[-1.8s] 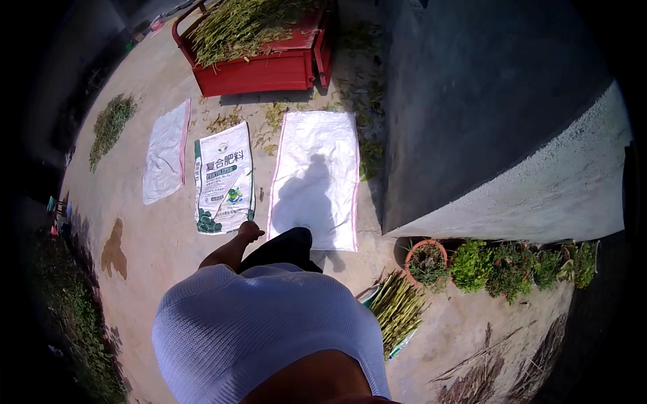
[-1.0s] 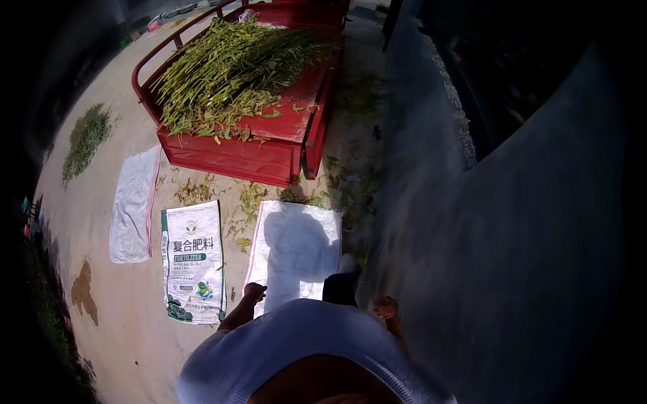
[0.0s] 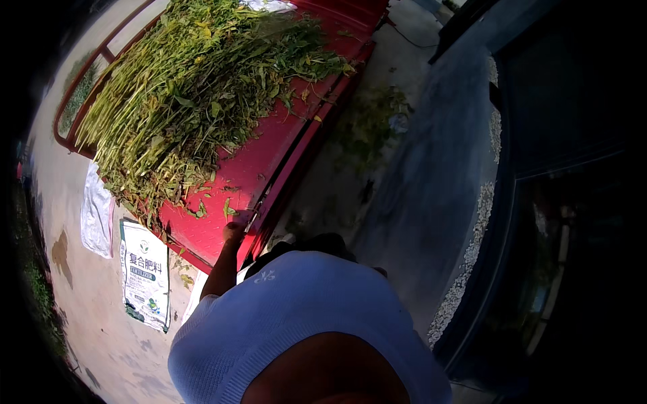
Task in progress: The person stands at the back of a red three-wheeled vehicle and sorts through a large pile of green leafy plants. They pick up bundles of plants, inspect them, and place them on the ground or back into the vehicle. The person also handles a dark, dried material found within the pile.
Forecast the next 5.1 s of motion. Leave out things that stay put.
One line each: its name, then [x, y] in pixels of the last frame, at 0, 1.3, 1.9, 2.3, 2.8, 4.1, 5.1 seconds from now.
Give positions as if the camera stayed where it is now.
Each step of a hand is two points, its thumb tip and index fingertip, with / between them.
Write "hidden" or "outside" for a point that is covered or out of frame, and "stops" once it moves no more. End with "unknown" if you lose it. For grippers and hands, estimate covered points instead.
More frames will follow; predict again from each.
left hand: [245, 223]/[244, 227] [298, 71]/[288, 77] [317, 31]/[313, 32] outside outside outside outside
right hand: [359, 271]/[362, 270] [385, 0]/[384, 0] outside outside outside outside outside

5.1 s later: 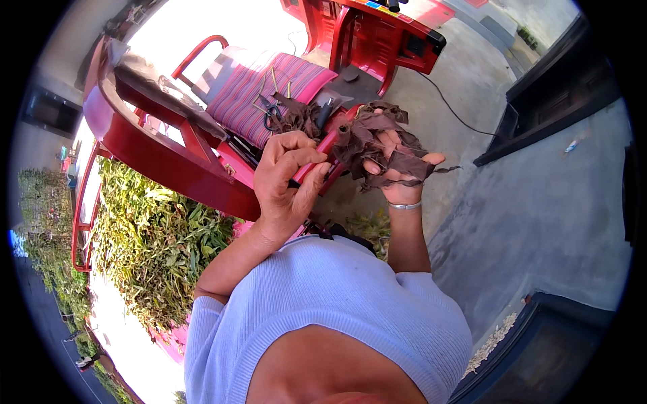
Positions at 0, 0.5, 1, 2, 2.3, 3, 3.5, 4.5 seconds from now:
bundle of brown cloth strips: [379, 143] [344, 151] [308, 117] [295, 133] [306, 121] hidden hidden hidden
long brown cloth strip: hidden [325, 189] [253, 190] [180, 337] [189, 374] [180, 392] [172, 379] [176, 350]
left hand: [326, 167]/[321, 154] [322, 224]/[310, 213] [185, 266]/[184, 263] [134, 393]/[135, 391] outside [167, 403]/[167, 402] [154, 385]/[158, 386] [187, 373]/[191, 377]
right hand: [449, 157]/[378, 114] [355, 112]/[358, 119] [326, 105]/[335, 99] [317, 87]/[320, 86] [308, 80]/[311, 78] [323, 251]/[332, 259] [190, 381]/[192, 380] [160, 313]/[167, 317]

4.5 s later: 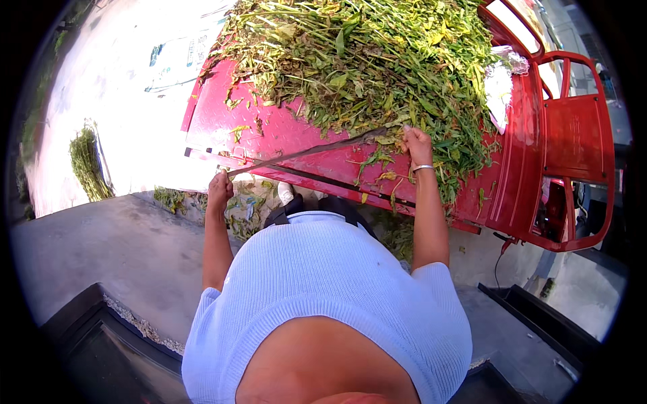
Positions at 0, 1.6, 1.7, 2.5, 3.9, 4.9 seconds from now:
long brown cloth strip: [308, 151] [229, 159] [226, 168] [284, 134] [318, 150] [321, 148]
left hand: [226, 171]/[227, 183] [194, 164]/[191, 162] [175, 177]/[171, 174] [281, 149]/[281, 128] [306, 179]/[301, 173] [290, 127]/[284, 122]
right hand: [404, 126]/[405, 140] [415, 258]/[420, 259] [418, 242]/[424, 243] [337, 90]/[333, 82] [334, 99]/[340, 105] [352, 83]/[361, 67]

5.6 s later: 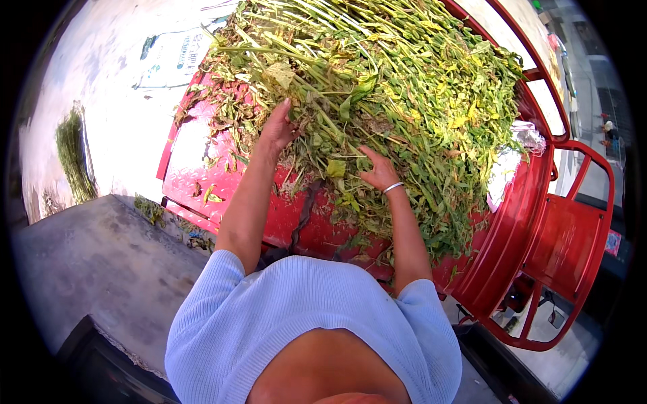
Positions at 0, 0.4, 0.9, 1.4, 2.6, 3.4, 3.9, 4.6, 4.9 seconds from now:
bunch of leafy green stalks: [323, 123] [351, 147] [408, 204] [362, 189] [355, 228] [344, 239] [339, 248] [364, 221] [388, 217]
left hand: [286, 100]/[291, 101] [288, 102]/[309, 116] [308, 122]/[363, 136] [345, 187]/[356, 173] [320, 218]/[336, 195] [357, 238]/[359, 204] [371, 255]/[375, 227] [357, 205]/[356, 197] [368, 180]/[372, 181]
right hand: [362, 171]/[360, 148] [420, 184]/[422, 160] [519, 208]/[545, 198] [401, 215]/[401, 196] [405, 238]/[409, 227] [359, 253]/[361, 238] [294, 220]/[291, 211] [482, 297]/[480, 290] [384, 300]/[396, 293]

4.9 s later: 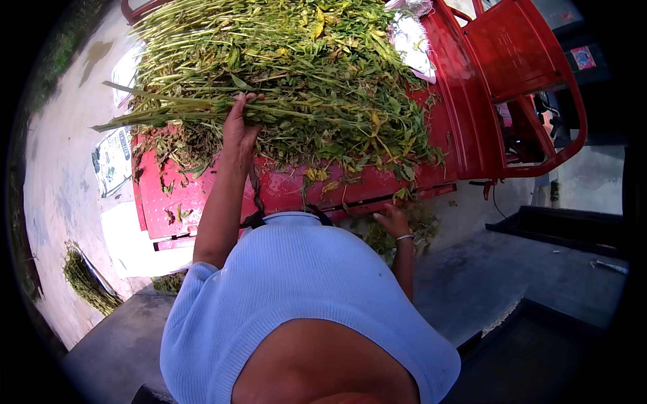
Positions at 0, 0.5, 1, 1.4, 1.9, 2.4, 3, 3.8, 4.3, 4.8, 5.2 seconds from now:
bunch of leafy green stalks: [283, 113] [295, 120] [294, 139] [297, 142] [296, 135] [289, 139] [293, 140] [290, 138] [301, 141] [298, 143] [303, 140]
left hand: [242, 95]/[248, 95] [195, 111]/[207, 109] [206, 151]/[222, 146] [209, 148]/[226, 144] [193, 141]/[211, 135] [208, 148]/[229, 146] [192, 146]/[210, 144] [190, 154]/[211, 160] [202, 148]/[216, 157] [210, 143]/[225, 149] [208, 146]/[223, 151]
right hand: [377, 213]/[386, 202] [392, 121]/[387, 121] [370, 127]/[387, 124] [357, 125]/[361, 124] [376, 133]/[387, 125] [350, 125]/[358, 126] [393, 131]/[398, 134] [370, 124]/[369, 119] [379, 112]/[369, 117] [364, 115]/[366, 125] [393, 115]/[399, 106]

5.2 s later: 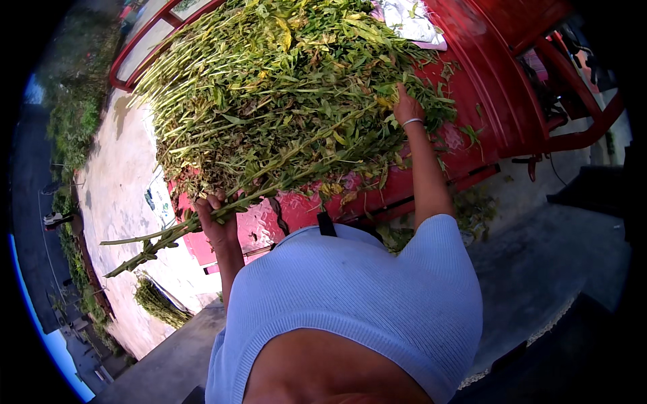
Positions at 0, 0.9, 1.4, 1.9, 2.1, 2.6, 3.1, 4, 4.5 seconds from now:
bunch of leafy green stalks: [278, 174] [275, 164] [261, 213] [292, 223] [288, 220] [278, 215] [255, 223] stops
single thin green stalk: hidden hidden hidden hidden hidden hidden [247, 150] [244, 164] [259, 185]
left hand: [194, 205]/[206, 206] [177, 195]/[194, 199] [177, 241]/[189, 245] [245, 226]/[252, 226] [245, 224]/[252, 225] [260, 230]/[260, 236] [237, 227]/[238, 230] [214, 175]/[218, 170] [211, 197]/[214, 192]
right hand: [395, 104]/[400, 92] [401, 200]/[411, 183] [438, 134]/[408, 99] [409, 171]/[402, 173] [397, 172]/[399, 181] [368, 164]/[377, 156] [264, 154]/[252, 141] [287, 154]/[289, 148] [290, 132]/[279, 112]

